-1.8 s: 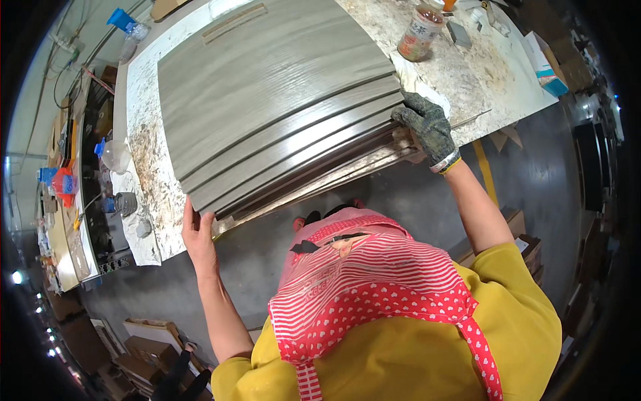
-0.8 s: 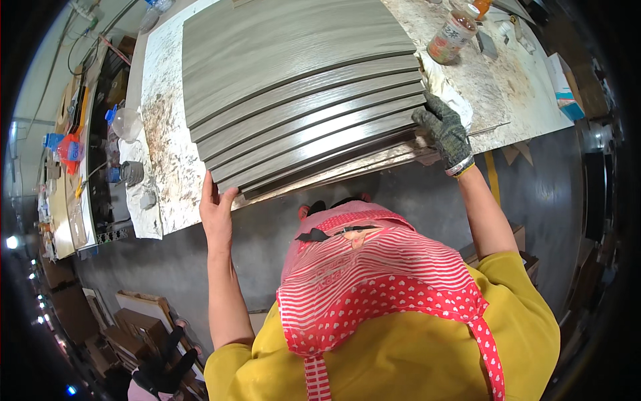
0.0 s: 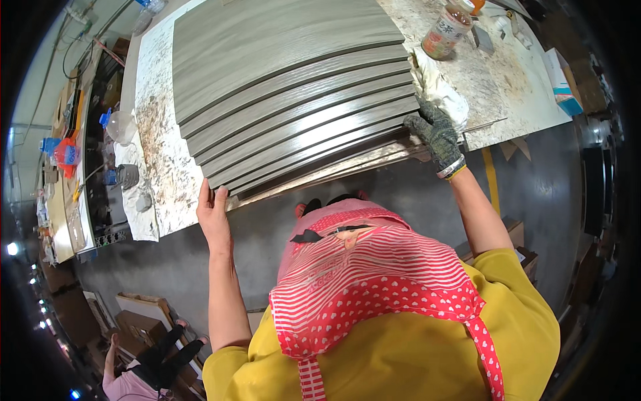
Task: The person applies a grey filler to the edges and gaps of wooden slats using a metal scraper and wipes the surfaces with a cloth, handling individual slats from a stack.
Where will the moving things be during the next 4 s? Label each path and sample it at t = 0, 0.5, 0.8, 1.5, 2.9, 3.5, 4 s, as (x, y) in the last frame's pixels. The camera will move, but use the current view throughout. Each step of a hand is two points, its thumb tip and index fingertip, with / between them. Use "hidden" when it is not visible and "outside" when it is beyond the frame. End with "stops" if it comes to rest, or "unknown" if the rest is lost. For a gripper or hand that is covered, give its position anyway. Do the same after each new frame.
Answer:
stack of grey wooden slats: (295, 85) (292, 87) (293, 84) (290, 81) (287, 80) (284, 72) (284, 67)
left hand: (225, 188)/(208, 179) (234, 196)/(214, 181) (232, 189)/(214, 182) (230, 184)/(221, 180) (234, 185)/(219, 179) (237, 199)/(225, 189) (144, 100)/(158, 89)
right hand: (402, 123)/(407, 103) (399, 127)/(406, 105) (398, 127)/(408, 108) (394, 123)/(403, 105) (392, 126)/(397, 110) (392, 139)/(401, 104) (406, 20)/(402, 11)

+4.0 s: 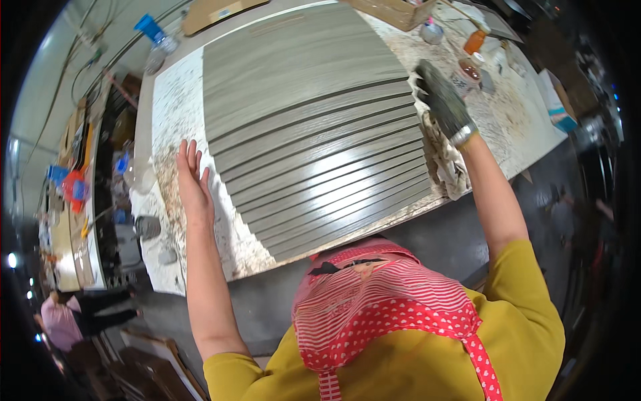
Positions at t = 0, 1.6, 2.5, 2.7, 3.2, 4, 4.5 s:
white cloth: (446, 160) (299, 105) (344, 142) (449, 138) (459, 130) (457, 139) (457, 139)
left hand: (174, 155)/(184, 142) (237, 103)/(243, 85) (223, 103)/(230, 83) (225, 104)/(232, 85) (221, 98)/(224, 77) (244, 202)/(216, 185) (237, 198)/(212, 186)
right hand: (426, 80)/(419, 68) (309, 140)/(312, 113) (356, 165)/(360, 146) (443, 135)/(449, 124) (458, 137)/(471, 125) (406, 144)/(410, 118) (404, 136)/(406, 118)

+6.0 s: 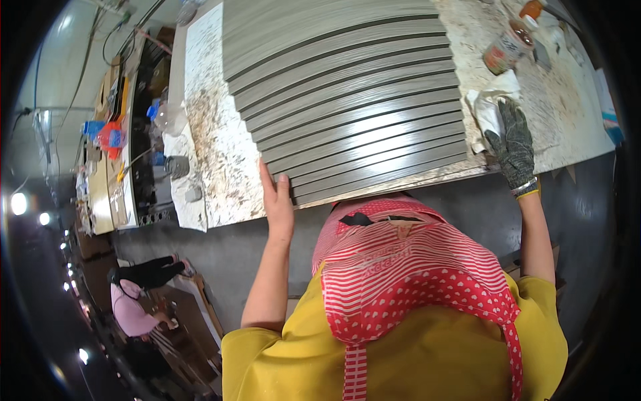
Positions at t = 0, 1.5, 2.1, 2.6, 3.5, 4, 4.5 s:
stack of grey wooden slats: (346, 80) (356, 68) (348, 59) (339, 67) stops
dark grey sanding sponge: (542, 55) (542, 55) (542, 55) (542, 55) (551, 74) (400, 106) (215, 131)
left hand: (282, 175)/(263, 160) (282, 163)/(281, 162) (263, 166)/(263, 163) (252, 174)/(251, 175) (252, 176)/(252, 182) (378, 162)/(386, 89) (205, 128)/(197, 117)
right hand: (492, 131)/(501, 104) (469, 114)/(481, 96) (447, 123)/(460, 108) (547, 83)/(556, 78) (558, 72)/(558, 71) (446, 104)/(402, 112) (288, 12)/outside

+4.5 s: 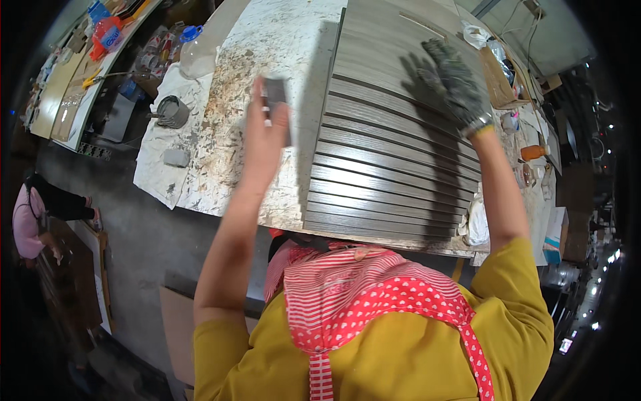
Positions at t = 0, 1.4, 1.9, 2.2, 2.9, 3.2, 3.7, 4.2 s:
dark grey sanding sponge: (276, 108) (284, 171) (283, 191) (292, 218) (299, 234) (287, 200) (275, 173) (307, 225)
left hand: (287, 103)/(266, 79) (289, 193)/(285, 156) (277, 179)/(290, 173) (292, 211)/(286, 189) (305, 248)/(291, 215) (276, 216)/(294, 191) (261, 183)/(284, 162) (312, 240)/(292, 205)
right hand: (426, 72)/(430, 45) (411, 75)/(413, 53) (414, 82)/(414, 57) (419, 77)/(416, 57) (420, 80)/(412, 61) stops

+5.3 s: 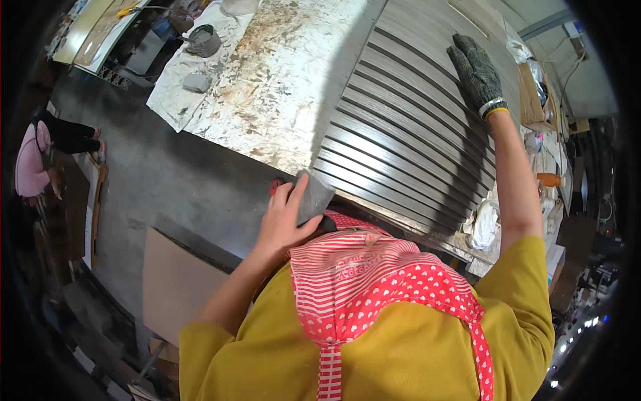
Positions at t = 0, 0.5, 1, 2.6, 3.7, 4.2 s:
stack of grey wooden slats: (421, 105) (421, 105) (421, 105) (421, 105) (427, 111) (432, 90)
dark grey sanding sponge: (314, 197) (325, 208) (311, 168) (513, 241) (513, 233) (513, 233)
left hand: (313, 217)/(298, 177) (324, 218)/(312, 178) (310, 172)/(298, 143) (395, 69)/(412, 24) (367, 48)/(370, 22) (292, 9)/outside
right hand: (457, 59)/(454, 41) (460, 66)/(452, 48) (454, 60)/(459, 42) (509, 230)/(520, 235) (504, 135)/(514, 126) (484, 166)/(503, 143)

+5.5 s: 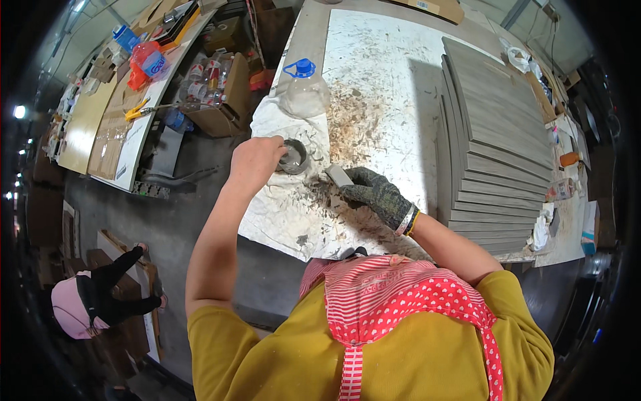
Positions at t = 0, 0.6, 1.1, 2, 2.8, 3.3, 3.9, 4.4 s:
small grey filler block: (339, 177) (339, 190) (337, 192) (337, 196) (320, 192) (325, 198) stops
thin metal scraper: (283, 154) (289, 147) (285, 147) (296, 147) (288, 145) (285, 147) stops
right hand: (344, 190)/(340, 181) (344, 200)/(339, 195) (343, 201)/(337, 196) (343, 203)/(336, 198) (326, 203)/(321, 176) (286, 175)/(281, 139) (287, 173)/(283, 144) (288, 171)/(285, 138)

